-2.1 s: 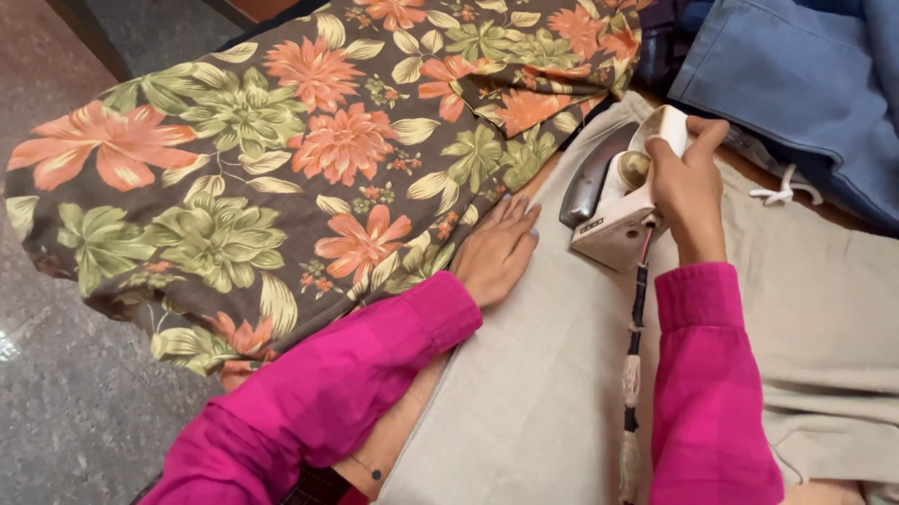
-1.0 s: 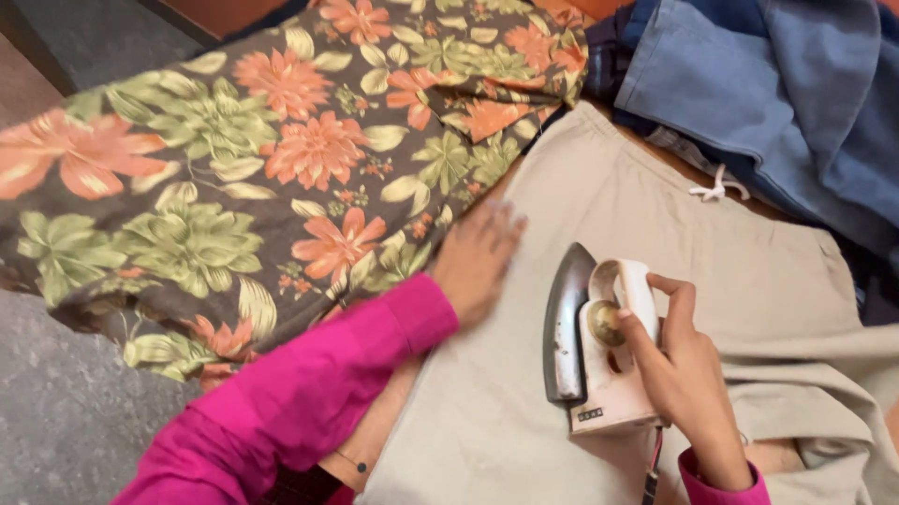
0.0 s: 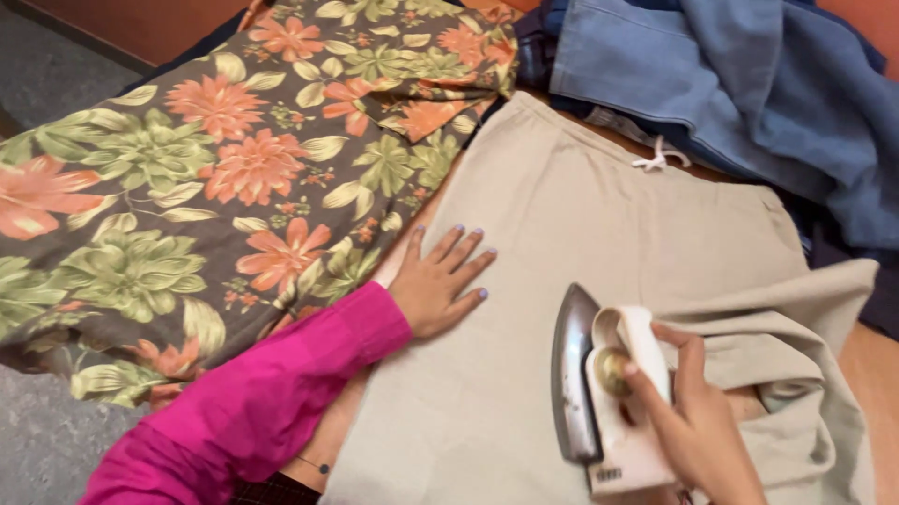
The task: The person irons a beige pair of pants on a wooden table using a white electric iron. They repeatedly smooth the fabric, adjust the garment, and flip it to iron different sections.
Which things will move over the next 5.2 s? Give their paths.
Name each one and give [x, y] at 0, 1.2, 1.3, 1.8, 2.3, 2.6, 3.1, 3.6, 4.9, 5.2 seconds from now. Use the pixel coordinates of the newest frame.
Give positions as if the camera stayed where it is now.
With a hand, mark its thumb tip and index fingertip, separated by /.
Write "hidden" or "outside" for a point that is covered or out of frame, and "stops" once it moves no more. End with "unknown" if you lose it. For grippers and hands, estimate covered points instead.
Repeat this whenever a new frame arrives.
white electric iron: [611, 393] [637, 339] [627, 293] [615, 217] [626, 334] [637, 374] [637, 373] [633, 372] [751, 360] outside
left hand: [480, 293]/[490, 249] [559, 260]/[561, 222] [559, 261]/[562, 223] [551, 254]/[558, 218] [549, 250]/[555, 214] [548, 248]/[554, 213] [548, 250]/[554, 214] [546, 249]/[552, 215] [548, 260]/[561, 234] [660, 347]/[675, 317]
right hand: [628, 359]/[659, 325] [647, 294]/[677, 269] [643, 249]/[675, 227] [637, 176]/[673, 159] [641, 295]/[670, 263] [648, 333]/[678, 302] [646, 331]/[679, 300] [643, 332]/[674, 301] [753, 354]/[823, 300] outside

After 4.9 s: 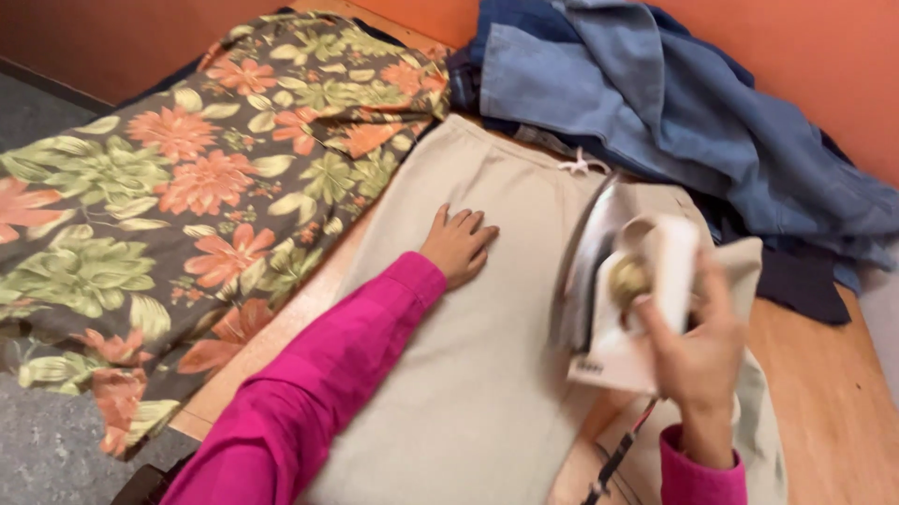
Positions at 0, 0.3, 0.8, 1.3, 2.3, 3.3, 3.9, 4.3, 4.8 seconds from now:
white electric iron: [627, 292] [858, 304] outside [825, 314] [746, 335] [759, 342] stops
beige drawstring pants: [520, 323] [519, 326] [528, 328] [474, 313] [466, 314] [458, 323] [477, 335] [494, 323] [491, 371]
left hand: [485, 255]/[496, 231] [584, 320]/[594, 292] [576, 292]/[589, 283] [384, 204]/[393, 182] [523, 331]/[542, 317] [489, 299]/[494, 275] [466, 284]/[473, 268] [454, 223]/[434, 176] [534, 270]/[577, 250]
right hand: [644, 301]/[691, 250] [804, 315]/outside [882, 351]/outside [788, 321]/[870, 306] [723, 343]/[799, 359] [601, 414]/[600, 382] [553, 277]/[572, 256] [652, 294]/[665, 259] [705, 382]/[732, 382]

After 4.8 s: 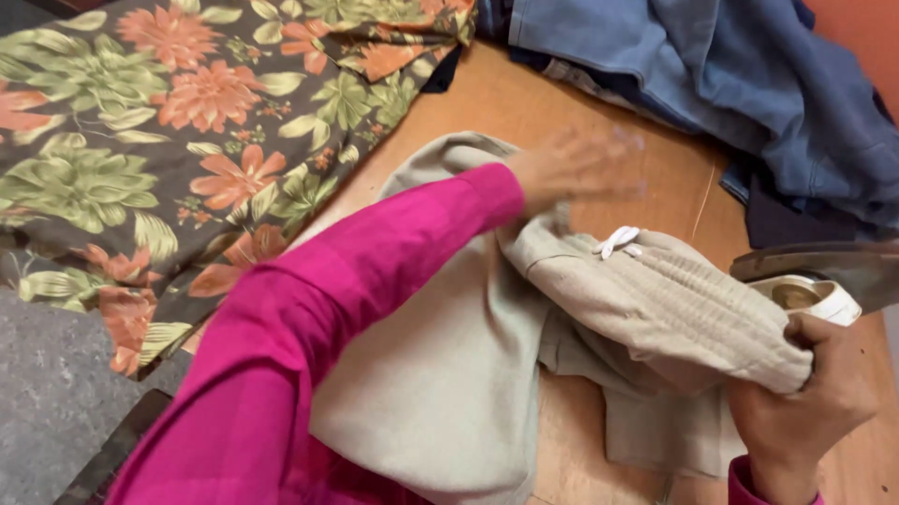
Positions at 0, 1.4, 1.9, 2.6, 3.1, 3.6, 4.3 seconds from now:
white electric iron: [812, 285] [812, 285] [812, 285] [812, 285] [812, 285] outside outside
beige drawstring pants: [534, 316] [775, 11] [569, 148] [504, 232] [510, 231] [468, 228] [483, 227]
left hand: [566, 212]/[618, 190] outside [374, 185]/[386, 167] [212, 262]/[195, 212] [613, 334]/[618, 319] [668, 266]/[663, 271] [785, 255]/[785, 201]
right hand: [752, 335]/[783, 336] [843, 172]/[894, 76] [720, 351]/[702, 313] [672, 496]/[657, 466] [782, 332]/[819, 355] [816, 352]/[835, 347] outside

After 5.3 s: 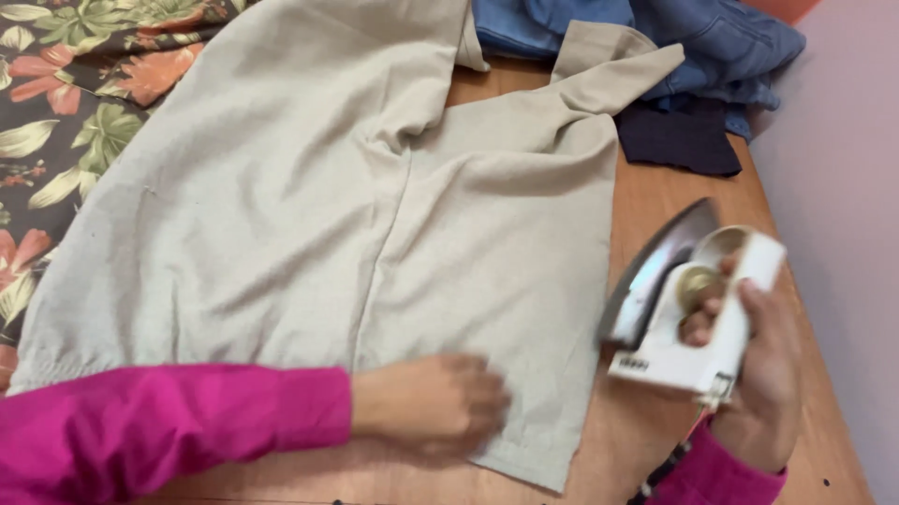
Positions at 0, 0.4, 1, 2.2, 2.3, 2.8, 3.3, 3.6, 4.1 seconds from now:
white electric iron: [691, 304] [559, 281] [529, 263] [525, 245] [522, 239] [485, 240] [456, 250] [466, 244] [467, 208]
left hand: [470, 442]/[485, 417] [439, 498]/[482, 451] outside/[470, 462] [437, 487]/[474, 451] [445, 455]/[465, 426] [386, 380]/[374, 360] [384, 384]/[390, 283] [362, 381]/[362, 288] [362, 385]/[369, 291]
right hand: [747, 286]/[727, 270] [597, 240]/[617, 223] [568, 226]/[581, 209] [566, 195]/[582, 183] [563, 190]/[576, 178] [528, 192]/[540, 177] [497, 208]/[506, 191] [510, 205]/[517, 187] [497, 161]/[511, 138]

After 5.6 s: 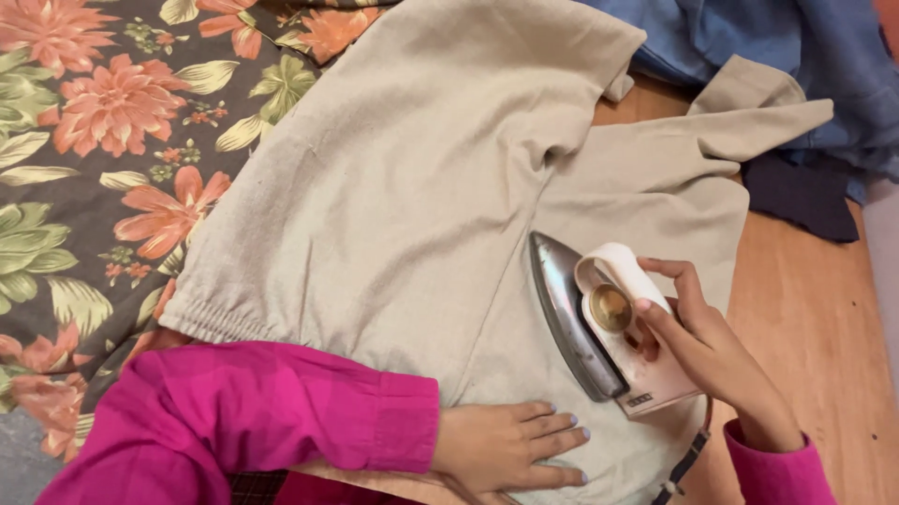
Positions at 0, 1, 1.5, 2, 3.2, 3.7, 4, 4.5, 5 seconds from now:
white electric iron: [612, 323] [584, 270] [548, 305] [558, 299] [677, 321] [638, 294] [642, 295] [621, 351] [621, 320]
beige drawstring pants: [485, 224] [485, 224] [485, 224] [485, 224] [485, 224] [485, 224] [485, 224] [478, 242] [476, 217]
left hand: outside/[583, 474] [528, 458]/[546, 423] [455, 404]/[467, 286] [456, 407]/[470, 289] [486, 394]/[522, 339] [560, 414]/[608, 406] [560, 432]/[619, 398] [523, 432]/[555, 415] [664, 263]/[661, 254]
right hand: [643, 300]/[638, 266] [613, 238]/[624, 208] [582, 274]/[594, 238] [594, 270]/[607, 234] [680, 319]/[699, 248] [682, 279]/[674, 226] [683, 278]/[673, 232] [657, 342]/[651, 291] [725, 311]/[718, 304]

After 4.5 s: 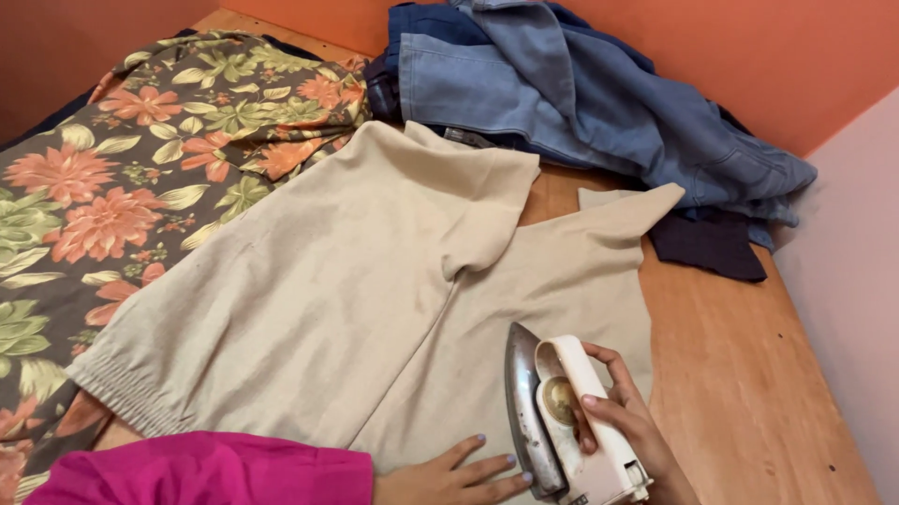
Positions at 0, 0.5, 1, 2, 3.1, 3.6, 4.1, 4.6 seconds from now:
white electric iron: [569, 415] [570, 385] [570, 385] [570, 385] [570, 385] [570, 385] [599, 387] [576, 327]
beige drawstring pants: [407, 323] [404, 301] [409, 279] [408, 277] [417, 273] [402, 307] stops
left hand: outside/[509, 495] [575, 321]/[576, 313] [499, 235]/[503, 211] [489, 237]/[484, 213] [477, 224]/[473, 209] [475, 203]/[473, 192] [488, 500]/[521, 468] outside/[526, 487]
right hand: [584, 398]/[577, 349] [663, 361]/[658, 356] [648, 251]/[651, 246] [564, 229]/[555, 215] [626, 252]/[643, 231] [660, 214]/[647, 213] [598, 355]/[612, 307] [573, 294]/[592, 266]

